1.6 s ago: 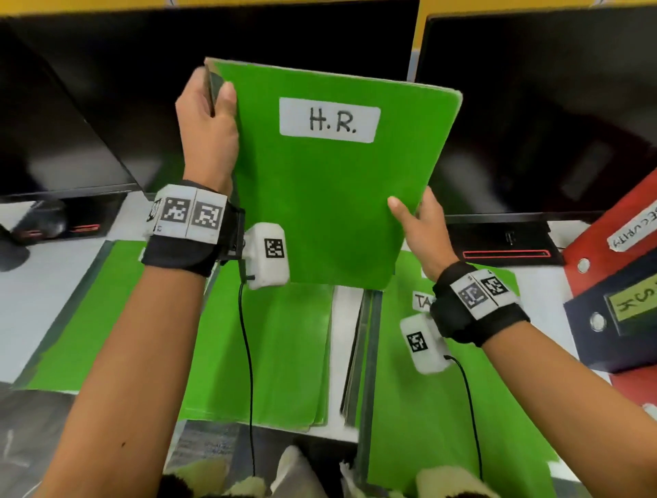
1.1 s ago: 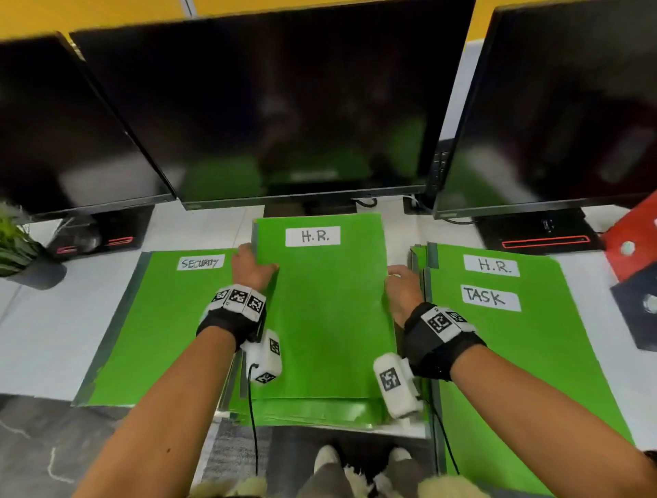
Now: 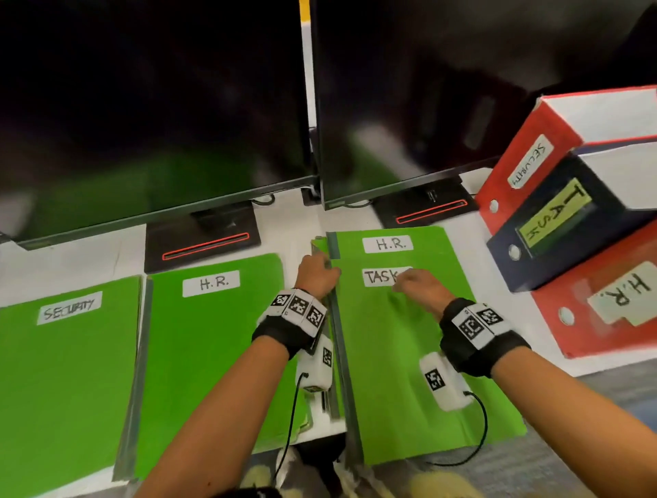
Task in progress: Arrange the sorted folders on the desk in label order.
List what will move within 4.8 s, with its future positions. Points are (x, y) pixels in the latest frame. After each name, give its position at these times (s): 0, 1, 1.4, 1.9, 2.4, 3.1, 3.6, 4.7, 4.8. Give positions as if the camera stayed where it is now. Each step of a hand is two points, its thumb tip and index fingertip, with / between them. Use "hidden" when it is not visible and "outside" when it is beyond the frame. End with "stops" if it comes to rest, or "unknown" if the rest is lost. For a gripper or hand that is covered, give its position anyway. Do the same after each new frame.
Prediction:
green H.R. folder: (390, 246) (409, 236) (405, 215) (381, 126) (236, 191) (211, 360) (226, 362) stops
green TASK folder: (416, 354) (429, 353) (420, 343) (409, 340) (409, 340) (409, 340) (409, 340) (407, 338) (412, 345)
left hand: (335, 269)/(330, 269) (344, 241)/(325, 248) (336, 211)/(339, 204) (245, 78)/(255, 64) (95, 122)/(105, 125) (158, 325)/(143, 322) (223, 286)/(205, 269) (353, 251)/(342, 239) (351, 258)/(345, 245)
right hand: (394, 286)/(393, 290) (380, 295)/(385, 256) (365, 272)/(376, 249) (367, 255)/(372, 245) (319, 197)/(315, 186) (280, 322)/(297, 315) (303, 285)/(312, 282) (372, 339)/(377, 302) (371, 324)/(378, 290)

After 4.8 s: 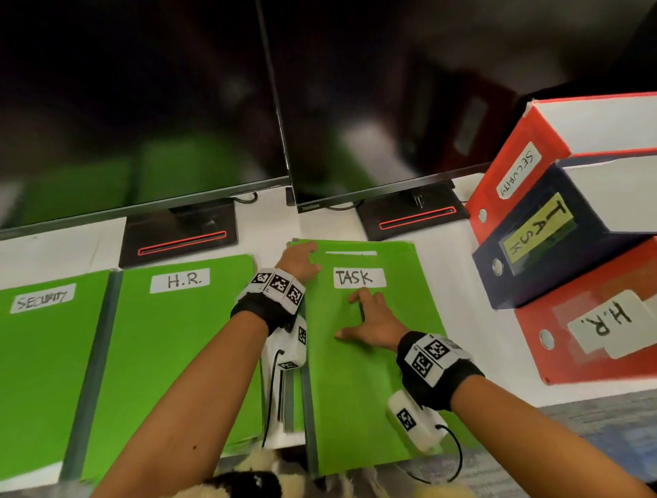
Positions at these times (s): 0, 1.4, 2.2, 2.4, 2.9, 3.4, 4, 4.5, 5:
green TASK folder: (375, 359) (379, 392) (366, 361) (361, 341) stops
green SECURITY folder with scribble: hidden (360, 264) (344, 141) (305, 111) (80, 128) outside (31, 375) stops
left hand: (319, 264)/(317, 249) (320, 247)/(311, 234) (240, 89)/(228, 83) (155, 54)/(153, 47) outside outside outside (31, 333)/outside (260, 274)/(256, 258)
right hand: (334, 334)/(347, 299) (334, 324)/(345, 284) (315, 282)/(325, 260) (307, 251)/(319, 236) (205, 193)/(255, 160) (74, 239)/(88, 219) (25, 375)/(91, 329) (54, 327)/(74, 308) (299, 274)/(291, 277)

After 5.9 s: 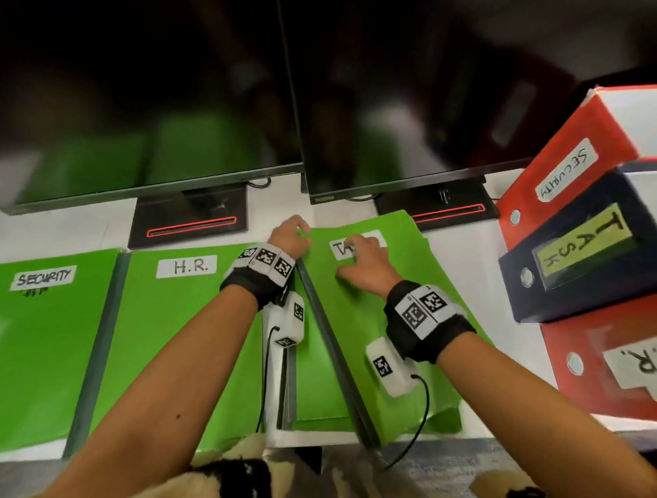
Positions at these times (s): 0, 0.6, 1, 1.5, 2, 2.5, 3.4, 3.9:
green TASK folder: (385, 323) (378, 377) (377, 374) (384, 386) (388, 376) (392, 380) (382, 339) (361, 343)
green SECURITY folder: (360, 238) (360, 238) (368, 253) (368, 256) (355, 252) (346, 263) (341, 218) (348, 171)
left hand: (307, 239)/(310, 235) (317, 235)/(314, 221) (322, 240)/(321, 234) (319, 250)/(317, 229) (313, 241)/(319, 235) (291, 255)/(311, 252) (313, 205)/(305, 220) (276, 118)/(266, 110)
right hand: (338, 272)/(344, 245) (340, 291)/(351, 272) (335, 279)/(354, 234) (360, 267)/(369, 277) (354, 259)/(372, 250) (351, 266)/(365, 269) (359, 221)/(352, 227) (326, 132)/(330, 107)

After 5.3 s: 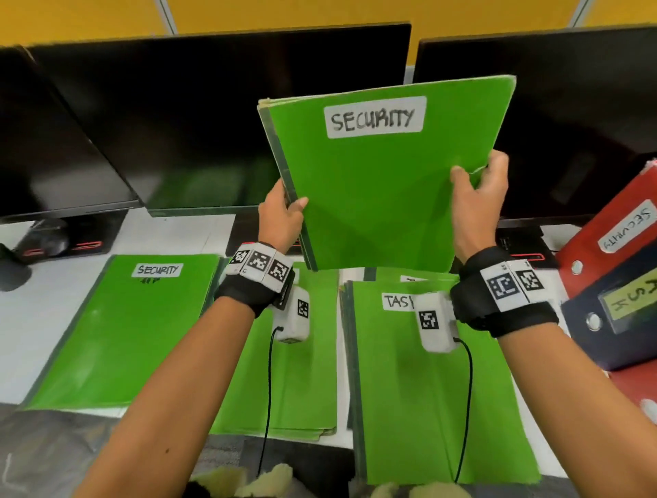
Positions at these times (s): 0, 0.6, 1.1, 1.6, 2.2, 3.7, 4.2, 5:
green TASK folder: (431, 382) (431, 382) (431, 382) (431, 382) (431, 382) (443, 412) (431, 435) (437, 418)
green SECURITY folder: (382, 177) (169, 254) (144, 318) (152, 323) stops
green TASK folder: (416, 276) (416, 276) (416, 276) (416, 276) (416, 276) (416, 276) (419, 307) hidden
left hand: (303, 196)/(298, 184) (83, 249)/(78, 246) (78, 295)/(71, 298) (139, 270)/(135, 272) (351, 303)/(332, 284) (387, 285)/(373, 300) (369, 281)/(372, 284) (388, 272)/(376, 262)
right hand: (456, 171)/(467, 157) (217, 253)/(226, 211) (168, 299)/(200, 275) (196, 275)/(192, 271) (398, 311)/(393, 310) (396, 327)/(412, 299) (388, 352)/(396, 310) (387, 344)/(402, 305)

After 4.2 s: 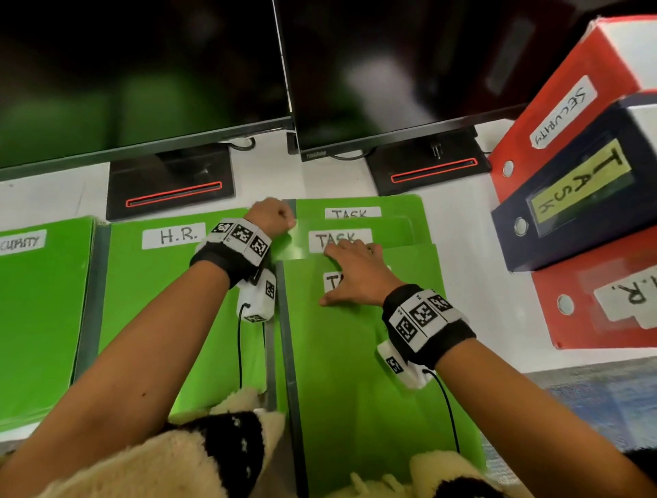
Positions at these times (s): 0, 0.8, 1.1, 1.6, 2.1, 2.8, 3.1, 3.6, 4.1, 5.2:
green TASK folder: (370, 370) (375, 351) (379, 349) (379, 348) (381, 356) (381, 345) (386, 355) (386, 353) (387, 348) (382, 320)
left hand: (289, 222)/(295, 225) (311, 207)/(297, 197) (308, 206)/(294, 198) (306, 199)/(306, 198) (305, 216)/(292, 205) (319, 212)/(304, 220) (309, 214)/(294, 206) (294, 199)/(304, 200) (296, 219)/(299, 205) (324, 194)/(305, 204)
right hand: (317, 300)/(323, 251) (315, 291)/(330, 244) (318, 289)/(335, 243) (320, 284)/(337, 235) (317, 287)/(337, 244) (319, 282)/(338, 232) (321, 283)/(341, 243) (321, 285)/(346, 239) (320, 281)/(346, 242) (324, 247)/(350, 207)

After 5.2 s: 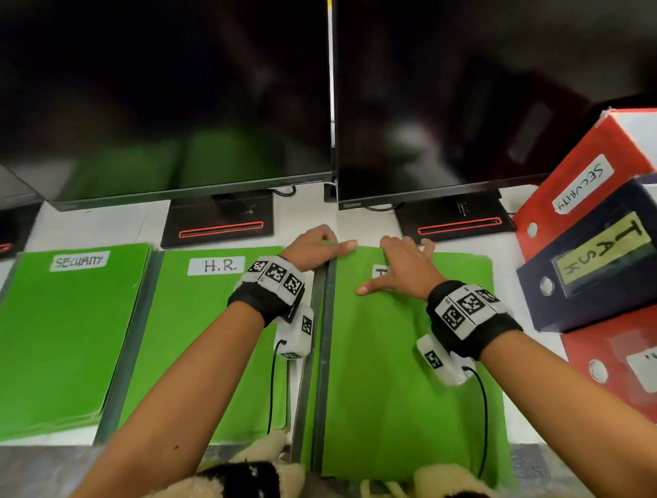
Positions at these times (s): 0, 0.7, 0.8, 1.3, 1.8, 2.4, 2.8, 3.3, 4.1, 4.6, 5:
green H.R. folder: (200, 339) (200, 339) (200, 339) (200, 339) (200, 339) (200, 339) (200, 339) (227, 339) (240, 319) (171, 274) (199, 262)
green TASK folder: (406, 365) (420, 222) (425, 224) (429, 250) (431, 339) (453, 348) (447, 353) (402, 371) stops
left hand: (357, 240)/(339, 248) (336, 184)/(319, 168) (345, 186)/(316, 168) (357, 230)/(319, 203) (368, 294)/(341, 290) (393, 310)/(365, 305) (335, 277)/(321, 280) (180, 296)/(145, 288) (175, 260)/(168, 261) (30, 159)/(67, 202) (91, 195)/(102, 192)
right hand: (353, 289)/(379, 254) (465, 150)/(528, 116) (472, 157)/(517, 137) (460, 229)/(508, 214) (469, 304)/(511, 279) (458, 343)/(490, 297) (376, 301)/(406, 268) (253, 308)/(287, 304) (290, 290)/(331, 294) (261, 174)/(258, 208) (303, 204)/(308, 192)

